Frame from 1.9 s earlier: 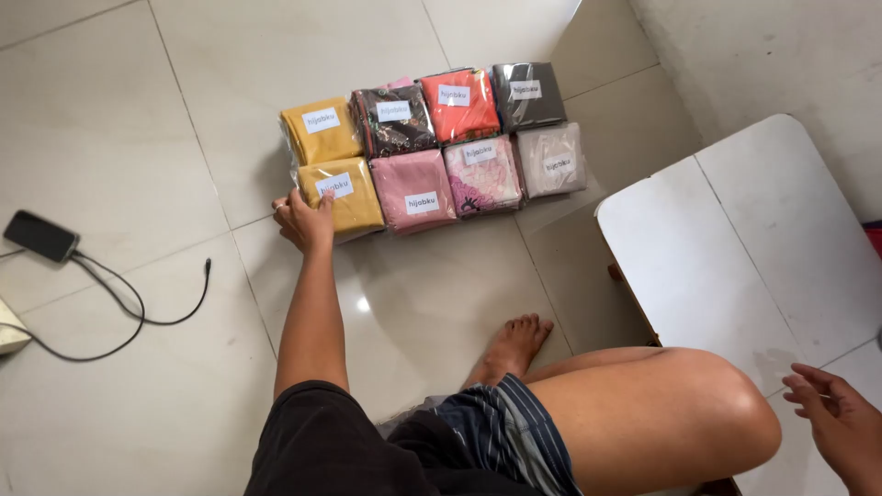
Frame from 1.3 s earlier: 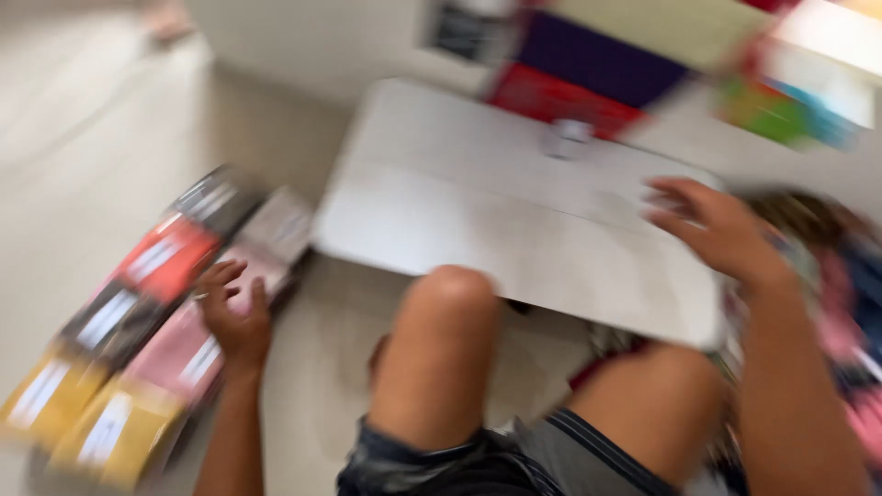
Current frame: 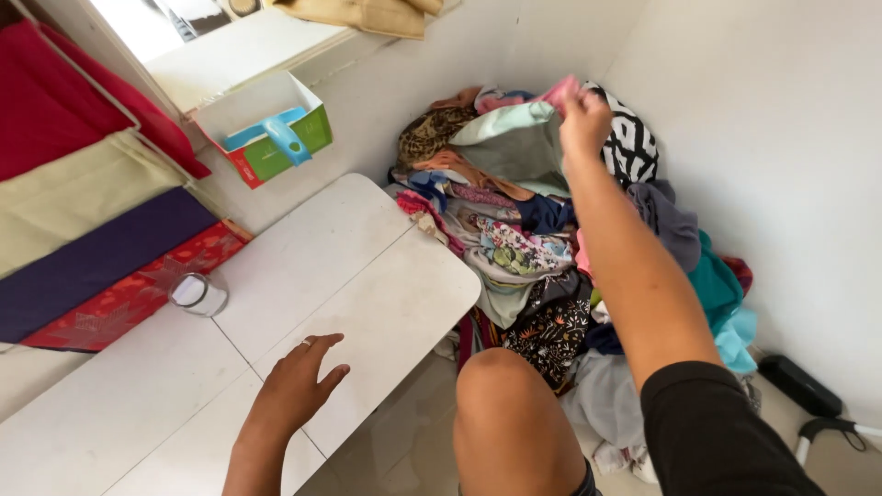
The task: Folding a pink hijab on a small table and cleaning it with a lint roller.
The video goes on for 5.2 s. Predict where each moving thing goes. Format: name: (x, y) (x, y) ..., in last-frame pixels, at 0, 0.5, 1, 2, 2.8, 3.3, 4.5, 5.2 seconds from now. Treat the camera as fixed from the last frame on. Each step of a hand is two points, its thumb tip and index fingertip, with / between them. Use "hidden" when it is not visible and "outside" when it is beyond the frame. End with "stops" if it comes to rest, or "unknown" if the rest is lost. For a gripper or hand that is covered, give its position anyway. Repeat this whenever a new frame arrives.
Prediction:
dusty pink hijab: (558, 94) (384, 227) outside (197, 479) (172, 448) (228, 417) (300, 406) (245, 395)
left hand: (342, 368)/(339, 341) (330, 388)/(260, 311) (141, 424)/(169, 406) (139, 404)/(150, 374) outside outside (202, 405)/(192, 379) outside
right hand: (569, 78)/(559, 102) outside/(295, 47) outside/(103, 403) (195, 397)/(178, 376) (257, 313)/(250, 327) (304, 274)/(309, 288) (328, 336)/(326, 334) (344, 322)/(335, 304)

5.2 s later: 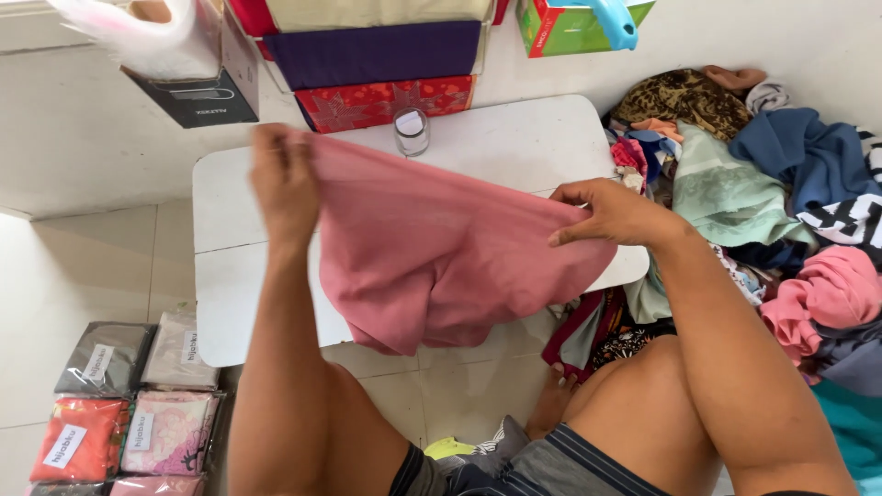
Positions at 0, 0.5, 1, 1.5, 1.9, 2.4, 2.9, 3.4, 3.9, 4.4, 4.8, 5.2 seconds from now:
dusty pink hijab: (444, 251) (397, 247) (395, 233) (412, 235) (398, 231) (424, 280) (424, 282) (395, 270) (389, 257) (367, 274) (364, 263) (424, 287)
left hand: (291, 138)/(294, 132) (85, 178)/(94, 185) (89, 177)/(94, 182) (156, 173)/(135, 169) (121, 177)/(89, 172) (374, 183)/(334, 142) (446, 222)/(445, 217) (314, 153)/(319, 160) (190, 146)/(209, 152) outside/(2, 187) outside (397, 231)/(404, 229)
right hand: (551, 241)/(547, 220) (543, 207)/(551, 198) (584, 136)/(596, 147) (602, 134)/(600, 126) (613, 131)/(603, 120) (485, 180)/(473, 169) (451, 198)/(447, 167) (463, 265)/(451, 264) (503, 221)/(498, 227) (524, 283)/(522, 271) (587, 196)/(594, 211) (486, 230)/(487, 215)

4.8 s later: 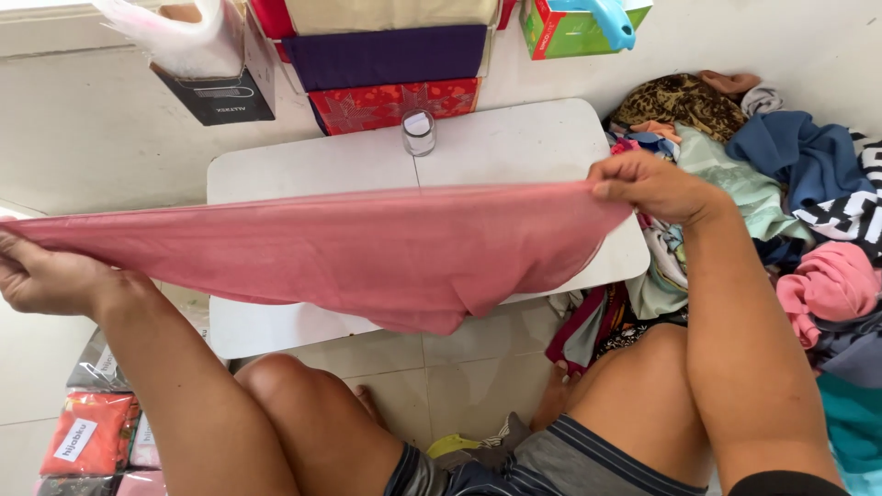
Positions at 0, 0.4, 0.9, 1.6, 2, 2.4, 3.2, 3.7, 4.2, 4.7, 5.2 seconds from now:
dusty pink hijab: (379, 251) (436, 275) (430, 243) (401, 209) (376, 221) (369, 225) (367, 224) (361, 231) (362, 224) (376, 219) (409, 216)
left hand: outside (411, 220)/(418, 219) (404, 165)/(407, 164) (289, 150)/(303, 152) (247, 143)/(256, 151) (243, 146)/(247, 186) (189, 138)/(193, 204) (179, 165)/(190, 177) (160, 165)/(175, 198) (199, 166)/(209, 188) (276, 184)/(251, 216)
right hand: (592, 189)/(599, 204) (496, 221)/(497, 207) (508, 223)/(505, 218) (530, 145)/(529, 139) (523, 214)/(527, 202) (544, 223)/(534, 211) (548, 225)/(552, 216) (547, 213)/(550, 197) (550, 171)/(553, 165) (582, 132)/(581, 141) (645, 117)/(640, 118)

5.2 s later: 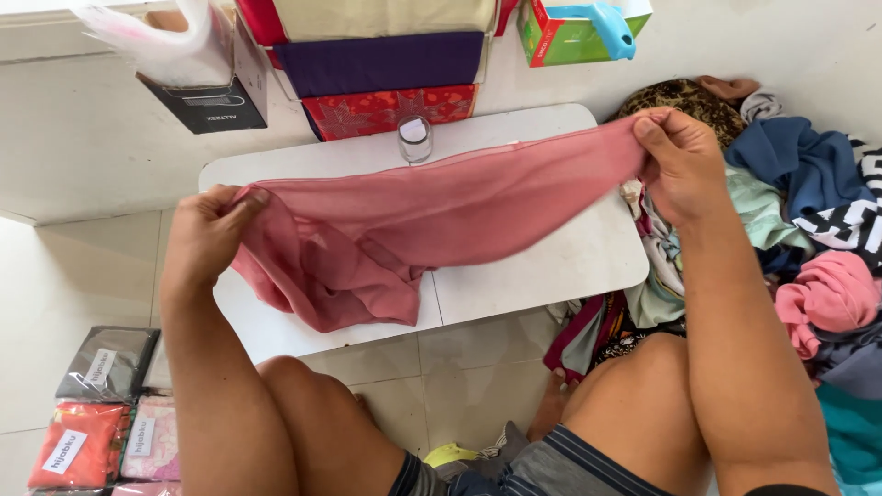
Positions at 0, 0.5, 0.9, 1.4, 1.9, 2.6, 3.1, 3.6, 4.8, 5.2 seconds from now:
dusty pink hijab: (400, 225) (479, 215) (462, 246) (430, 253) (419, 256) (403, 251) (400, 248) (392, 259) (326, 270) (415, 235)
left hand: (263, 193)/(237, 226) (329, 147)/(312, 180) (331, 174)/(341, 181) (375, 189)/(382, 191) (420, 219)/(422, 214) (429, 232)/(426, 228) (419, 264)/(414, 262) (428, 339)/(422, 347) outside outside
right hand: (640, 123)/(634, 124) (767, 76)/(756, 92) (641, 127)/(642, 125) (492, 192)/(498, 189) (444, 212)/(446, 214) (446, 190)/(409, 226) (469, 222)/(420, 260) (426, 286)/(446, 294) (591, 244)/(591, 233) (805, 177)/(822, 145)

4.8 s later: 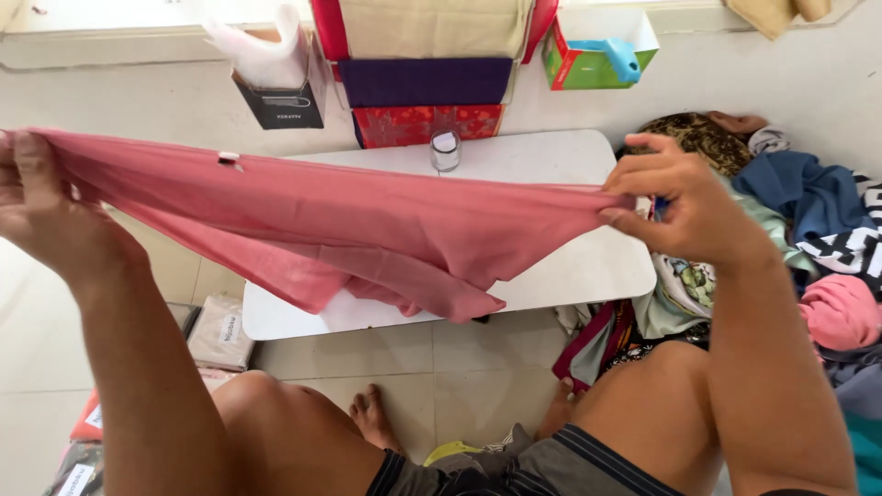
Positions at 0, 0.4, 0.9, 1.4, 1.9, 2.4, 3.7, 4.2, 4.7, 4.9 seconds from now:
dusty pink hijab: (379, 227) (462, 195) (450, 217) (445, 233) (436, 257) (444, 255) (440, 109) (437, 235) (439, 245) (446, 235)
left hand: (22, 140)/(25, 138) (21, 19)/(16, 22) (50, 97)/(41, 101) (138, 152)/(132, 163) (146, 173)/(144, 181) (150, 175)/(145, 180) (63, 111)/(72, 147) (213, 289)/(225, 298) (287, 204)/(286, 203) (299, 182)/(297, 180)
right hand: (599, 221)/(599, 215) (774, 167)/(789, 143) (818, 209)/(827, 182) (747, 198)/(758, 173) (731, 268)/(752, 258) (726, 198)/(716, 177) unknown

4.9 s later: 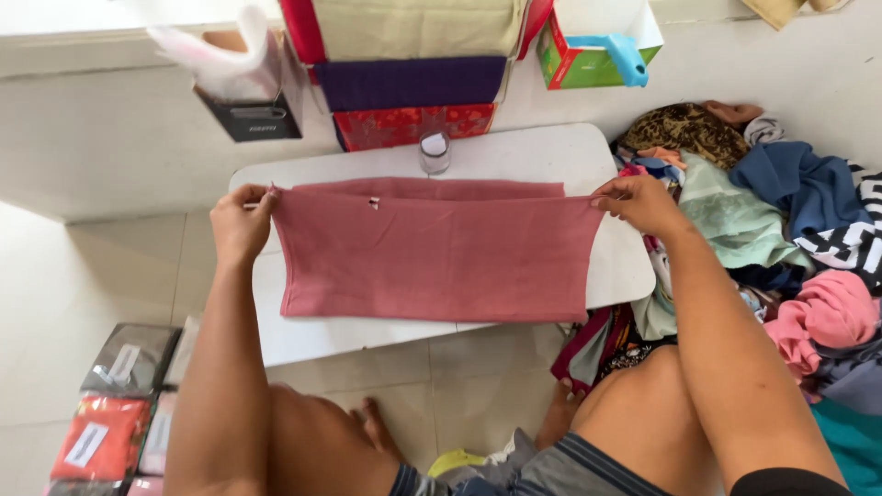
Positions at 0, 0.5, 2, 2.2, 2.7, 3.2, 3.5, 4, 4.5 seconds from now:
left hand: (273, 196)/(271, 193) (296, 181)/(295, 182) (377, 271)/(351, 228) (379, 277)/(351, 235) (355, 259)/(326, 220) (342, 264)/(330, 228) (345, 308)/(334, 284) (343, 274)/(337, 251) (378, 263)/(369, 239)
right hand: (596, 206)/(594, 196) (569, 187)/(564, 180) (539, 282)/(527, 208) (534, 265)/(525, 198) (519, 234)/(520, 193) (532, 192)/(532, 196) (527, 264)/(522, 248) (573, 229)/(550, 227) (560, 214)/(563, 233)

